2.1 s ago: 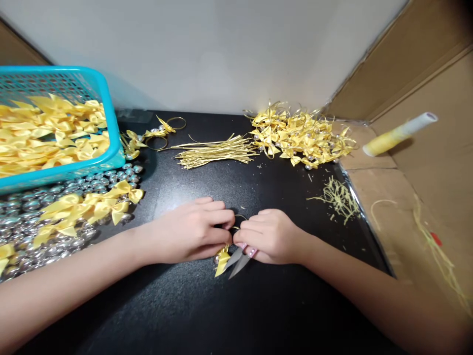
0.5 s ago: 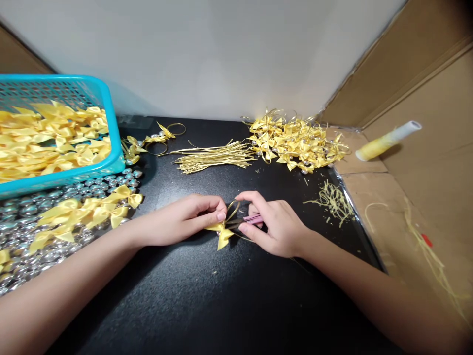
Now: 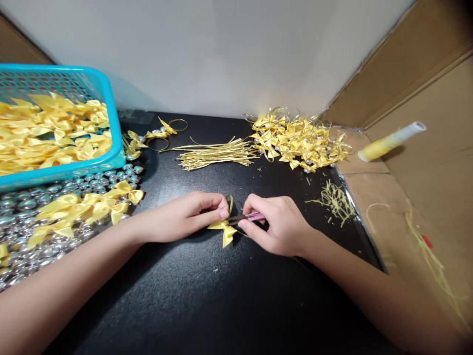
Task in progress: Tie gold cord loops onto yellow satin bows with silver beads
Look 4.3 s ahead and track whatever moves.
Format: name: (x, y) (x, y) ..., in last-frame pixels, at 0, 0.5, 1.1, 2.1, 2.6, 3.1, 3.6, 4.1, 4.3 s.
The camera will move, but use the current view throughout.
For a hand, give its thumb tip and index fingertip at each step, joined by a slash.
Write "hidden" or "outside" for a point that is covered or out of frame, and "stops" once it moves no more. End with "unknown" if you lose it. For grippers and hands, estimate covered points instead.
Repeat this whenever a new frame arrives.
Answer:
yellow satin bow with silver bead and gold loop: (225, 229) (224, 228) (224, 226) (223, 215) stops
pink thread snips: (248, 217) (249, 216) (250, 213) (246, 207) (245, 205) (244, 204) (243, 204) (247, 203) (259, 214)
left hand: (233, 215)/(215, 224) (231, 214)/(215, 224) (230, 212)/(214, 222) (228, 202)/(216, 210) (229, 201)/(219, 210) (230, 201)/(219, 210) (229, 202)/(219, 210) (230, 200)/(218, 209) (228, 196)/(215, 205)
right hand: (241, 224)/(249, 220) (242, 222)/(250, 219) (242, 219)/(251, 218) (237, 213)/(246, 210) (235, 210)/(243, 208) (234, 210)/(242, 207) (234, 211)/(242, 207) (239, 210)/(245, 205) (245, 229)/(250, 212)

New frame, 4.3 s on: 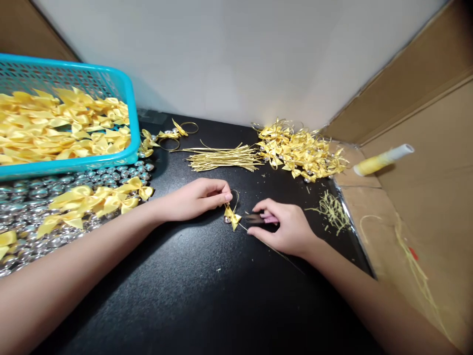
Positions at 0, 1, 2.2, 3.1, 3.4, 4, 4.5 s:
yellow satin bow with silver bead and gold loop: (231, 216) (227, 216) (274, 162) (290, 156) (289, 155) (287, 158) (289, 169)
pink thread snips: (262, 218) (296, 197) hidden hidden hidden hidden hidden
left hand: (236, 198)/(222, 206) (230, 217)/(219, 219) unknown
right hand: (248, 231)/(254, 215) (299, 202)/(292, 193) (300, 175)/(279, 201) (304, 189)/(285, 186) (296, 190)/(286, 186) (304, 183)/(285, 192) (322, 168)/(309, 204)

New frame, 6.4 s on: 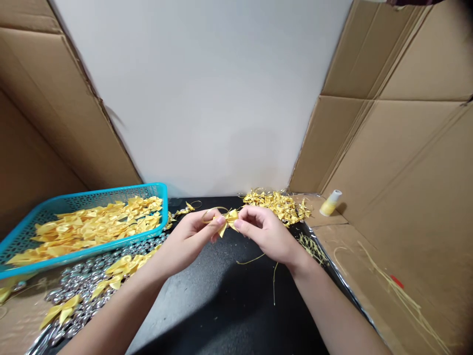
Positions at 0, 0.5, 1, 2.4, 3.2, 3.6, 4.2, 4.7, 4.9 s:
left hand: (226, 217)/(215, 240) (228, 223)/(223, 235) (223, 217)/(220, 237) (226, 214)/(220, 236) (226, 216)/(216, 240) (218, 214)/(217, 237) (221, 214)/(216, 231) (224, 227)/(227, 221) (215, 214)/(214, 209)
right hand: (231, 222)/(240, 230) (233, 219)/(239, 235) (235, 217)/(239, 235) (238, 214)/(244, 224) (224, 220)/(236, 232) (234, 216)/(235, 229) (245, 206)/(242, 221) (231, 215)/(228, 216) (232, 212)/(228, 219)

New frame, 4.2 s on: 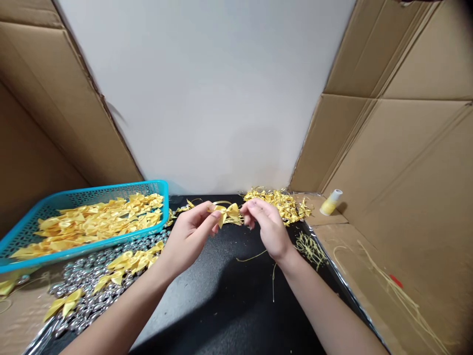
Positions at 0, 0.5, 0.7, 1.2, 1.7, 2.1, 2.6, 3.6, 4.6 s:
yellow satin bow with silver bead and gold loop: (229, 214) (231, 214) (226, 218) (228, 223) (227, 233) (226, 242) (224, 246) (224, 242) (228, 219)
left hand: (221, 211)/(216, 229) (224, 224)/(227, 219) (215, 211)/(215, 206) (226, 218)/(225, 219) (221, 226)/(220, 232) (219, 237)/(220, 241) (216, 239)/(219, 244) (221, 237)/(212, 246) (217, 204)/(210, 216)
right hand: (246, 203)/(242, 219) (232, 212)/(228, 213) (233, 209)/(228, 216) (237, 215)/(235, 216) (233, 226)/(237, 231) (231, 232)/(235, 238) (229, 238)/(234, 244) (231, 235)/(236, 239) (236, 215)/(239, 211)

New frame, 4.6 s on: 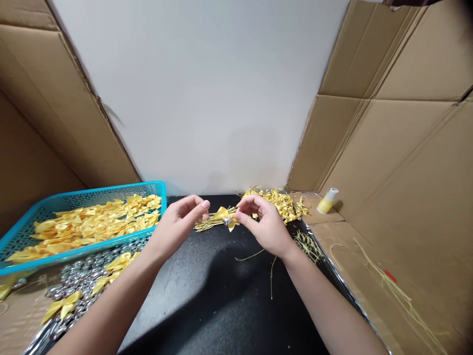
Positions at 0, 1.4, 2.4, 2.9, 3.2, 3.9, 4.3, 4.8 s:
yellow satin bow with silver bead and gold loop: (226, 218) (231, 218) (230, 223) (270, 204) (280, 205) (294, 206) (300, 206) (296, 208)
left hand: (214, 204)/(209, 216) (233, 221)/(239, 215) (236, 229)/(235, 215) (232, 222)/(231, 210) (231, 221)/(230, 214) (232, 226)/(232, 221) (232, 225)/(231, 221) (221, 219)/(219, 216)
right hand: (233, 214)/(237, 211) (240, 208)/(239, 211) (241, 208)/(244, 212) (263, 196)/(265, 203) (288, 196)/(289, 200) (298, 203)/(299, 203) (291, 206)/(292, 206) (288, 205)/(289, 203)

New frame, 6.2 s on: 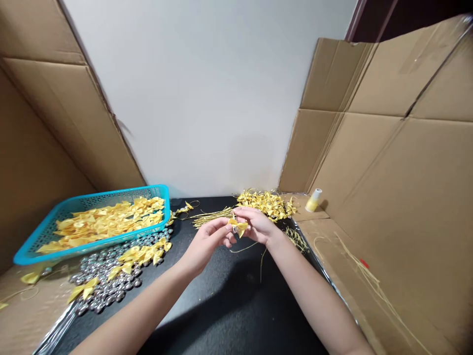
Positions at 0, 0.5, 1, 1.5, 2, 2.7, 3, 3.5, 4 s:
yellow satin bow with silver bead and gold loop: (239, 227) (274, 201) hidden hidden hidden hidden hidden hidden hidden
plain yellow satin bow: hidden hidden hidden hidden hidden (176, 242) (229, 250) (226, 260) (225, 255)
left hand: (235, 224)/(239, 228) (216, 212)/(217, 213) (213, 210)/(214, 212) (76, 186)/(90, 186) (115, 261)/(118, 258) (177, 237)/(176, 233) (228, 249)/(227, 244) (229, 257)/(226, 256) (225, 253)/(223, 262)
right hand: (230, 209)/(237, 215) (269, 190)/(269, 189) unknown

